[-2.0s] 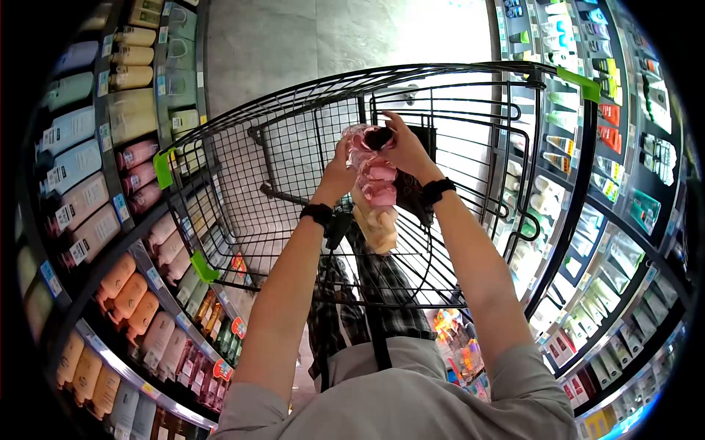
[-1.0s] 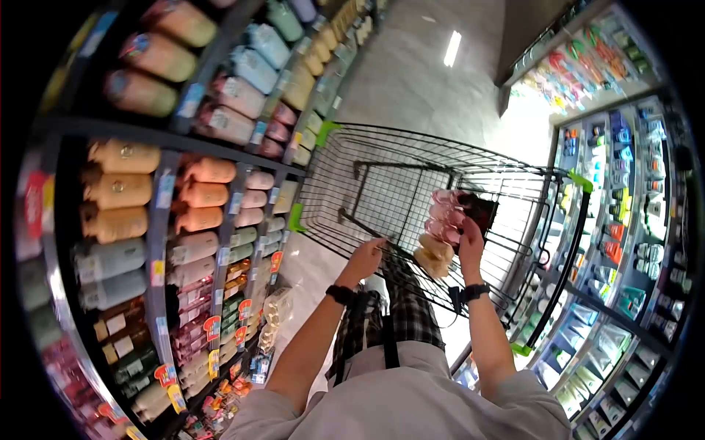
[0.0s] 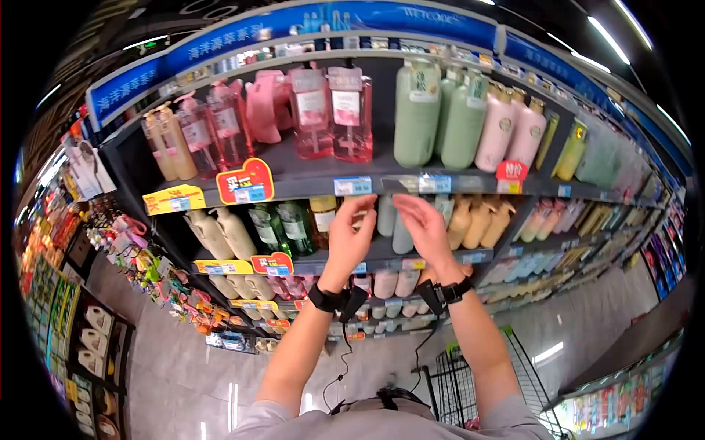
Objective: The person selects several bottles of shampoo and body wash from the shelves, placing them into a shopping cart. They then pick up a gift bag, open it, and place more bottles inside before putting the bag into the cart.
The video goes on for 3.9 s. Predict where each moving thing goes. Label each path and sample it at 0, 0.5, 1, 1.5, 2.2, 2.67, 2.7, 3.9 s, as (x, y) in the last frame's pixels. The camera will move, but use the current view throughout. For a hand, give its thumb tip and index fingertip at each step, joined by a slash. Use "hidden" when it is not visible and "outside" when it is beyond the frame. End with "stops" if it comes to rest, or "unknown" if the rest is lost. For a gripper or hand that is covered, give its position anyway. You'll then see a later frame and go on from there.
clear pink bottle with black pump: (350, 115) (348, 105) (358, 120) (445, 273) (560, 384) (550, 409) (548, 410) (520, 411)
left hand: (372, 209)/(372, 195) (343, 128)/(331, 119) (356, 144)/(331, 115) (443, 300)/(436, 262) (542, 390)/(553, 372) (538, 405)/(546, 399) (538, 406)/(546, 400) (506, 407)/(512, 404)
right hand: (403, 212)/(398, 194) (350, 126)/(369, 104) (364, 154)/(382, 123) (450, 299)/(460, 265) (555, 395)/(567, 376) (548, 414)/(556, 406) (546, 415)/(555, 407) (517, 421)/(525, 414)

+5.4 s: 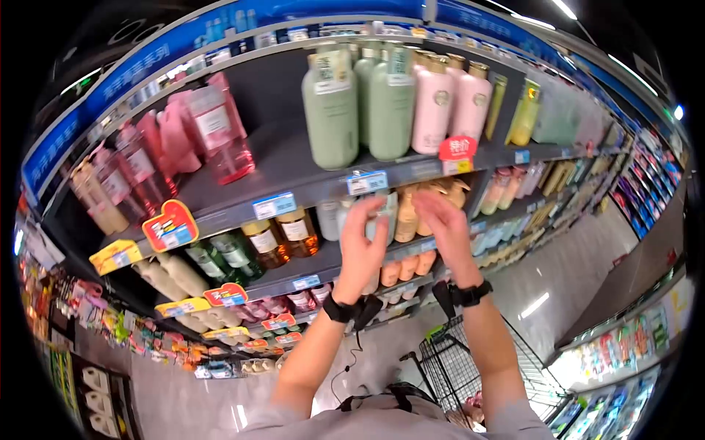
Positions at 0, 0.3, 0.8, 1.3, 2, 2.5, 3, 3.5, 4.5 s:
green pump bottle: (332, 112) (331, 106) (332, 107) (446, 224) (513, 365) (485, 390) (471, 396) (467, 399) hidden
left hand: (381, 216)/(382, 199) (324, 136)/(302, 115) (347, 146)/(317, 116) (440, 264)/(435, 227) (494, 371)/(502, 356) (476, 386)/(477, 383) (461, 396)/(461, 393) (455, 402)/(456, 400) (424, 284)/(430, 272)
right hand: (422, 207)/(418, 191) (356, 147)/(357, 119) (358, 143)/(367, 108) (455, 256)/(461, 222) (516, 368)/(523, 356) (480, 393)/(488, 387) (465, 402)/(473, 394) (464, 412)/(465, 403) (446, 283)/(443, 272)

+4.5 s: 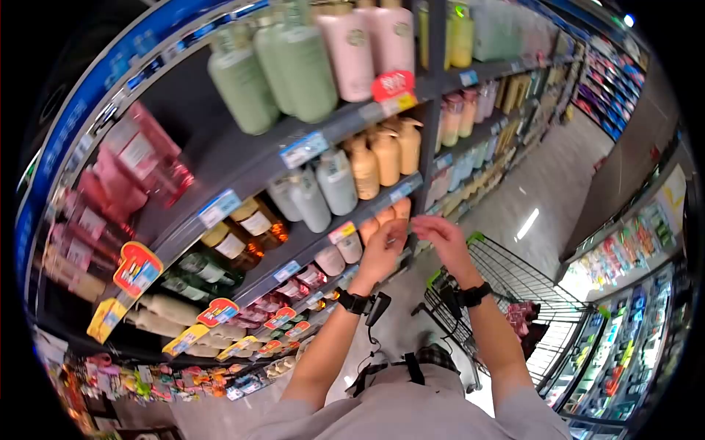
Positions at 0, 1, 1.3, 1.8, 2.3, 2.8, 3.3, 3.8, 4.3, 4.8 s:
green pump bottle: (303, 66) (304, 60) (309, 63) (331, 135) (480, 268) (548, 299) (521, 312) (514, 313) (517, 315) (547, 261)
left hand: (402, 236)/(405, 222) (317, 84)/(284, 72) (330, 81)/(286, 59) (358, 170)/(325, 131) (473, 285)/(475, 260) (528, 314)/(534, 291) (493, 318)/(492, 317) (491, 319)/(488, 324) (489, 327)/(482, 331) (487, 322)/(483, 321)
right hand: (424, 229)/(417, 218) (328, 92)/(331, 67) (328, 90)/(327, 64) (354, 150)/(361, 104) (494, 269)/(494, 248) (546, 309)/(551, 289) (503, 326)/(509, 315) (491, 338)/(498, 325) (493, 344)/(499, 326) (511, 332)/(513, 321)

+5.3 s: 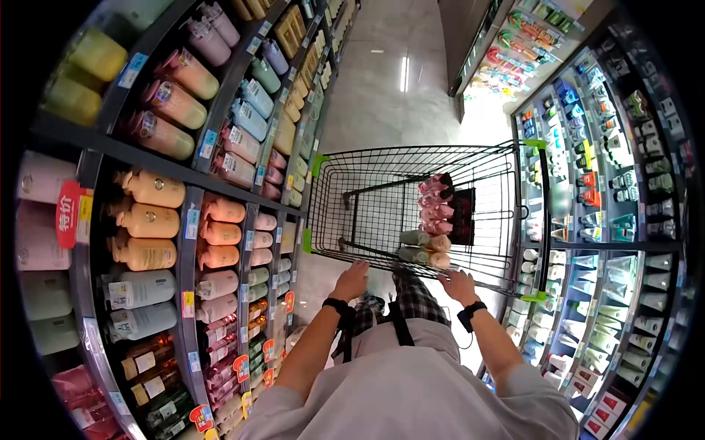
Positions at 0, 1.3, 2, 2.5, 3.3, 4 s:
black wire shopping cart: (419, 214) (429, 168) (424, 124) (418, 108) (410, 103) (425, 105)
left hand: (365, 275)/(366, 261) (371, 241)/(373, 218) (370, 184)/(373, 166) (381, 159)/(372, 152) (301, 194)/(289, 184) (76, 284)/(65, 278)
right hand: (438, 275)/(446, 273) (439, 228)/(447, 227) (438, 172)/(448, 172) (444, 165)/(444, 145) (421, 152)/(428, 128) (96, 219)/(86, 218)

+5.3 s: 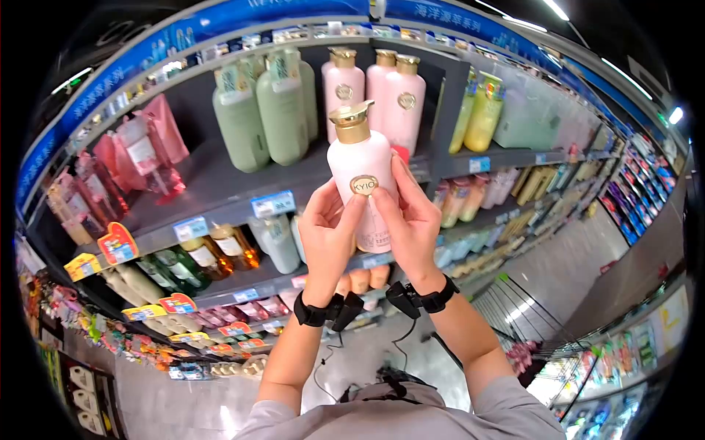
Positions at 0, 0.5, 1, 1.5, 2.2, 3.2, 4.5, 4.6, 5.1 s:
pale pink bottle with gold pump: (365, 185) (470, 262) (554, 305) (552, 318) (543, 327) (510, 348) hidden hidden hidden
left hand: (358, 192)/(342, 167) (474, 260)/(467, 246) (565, 316)/(560, 297) (552, 325)/(553, 308) (534, 329)/(540, 317) (506, 348)/(505, 345) (489, 311)/(492, 304) (490, 295)/(494, 286) (448, 186)/(447, 172)
right hand: (376, 188)/(391, 154) (489, 262)/(500, 243) (569, 305)/(574, 295) (568, 317)/(567, 312) (545, 324)/(553, 323) (512, 347)/(517, 345) (521, 311)/(521, 304) (516, 289)/(516, 280) (468, 186)/(461, 168)

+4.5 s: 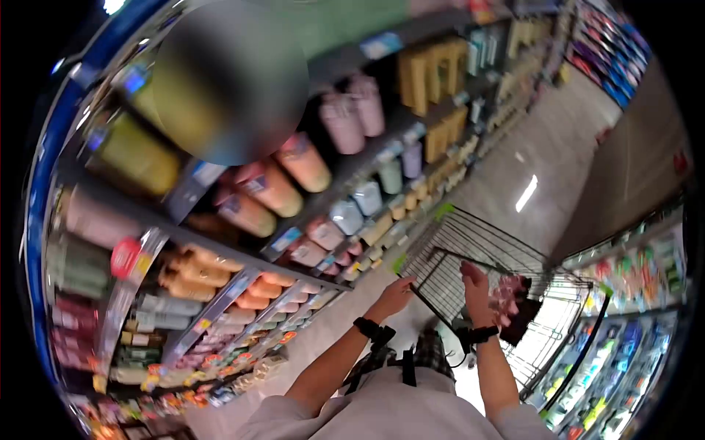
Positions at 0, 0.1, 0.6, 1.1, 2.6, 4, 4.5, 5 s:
pale pink bottle with gold pump: (99, 220) (99, 220) (99, 220) (89, 207) (477, 287) (494, 284) (495, 283) hidden
left hand: (409, 290)/(415, 276) (387, 283)/(392, 264) (152, 266)/(140, 254) (90, 218)/(76, 218) (467, 307)/(480, 263) (485, 290)/(487, 283) (484, 293)/(489, 287) (462, 287)/(465, 284)
right hand: (463, 274)/(463, 261) (431, 260)/(428, 245) (160, 256)/(150, 234) (120, 246)/(103, 199) (472, 309)/(496, 247) (493, 287)/(502, 278) (495, 289)/(502, 283) (516, 290)/(520, 283)

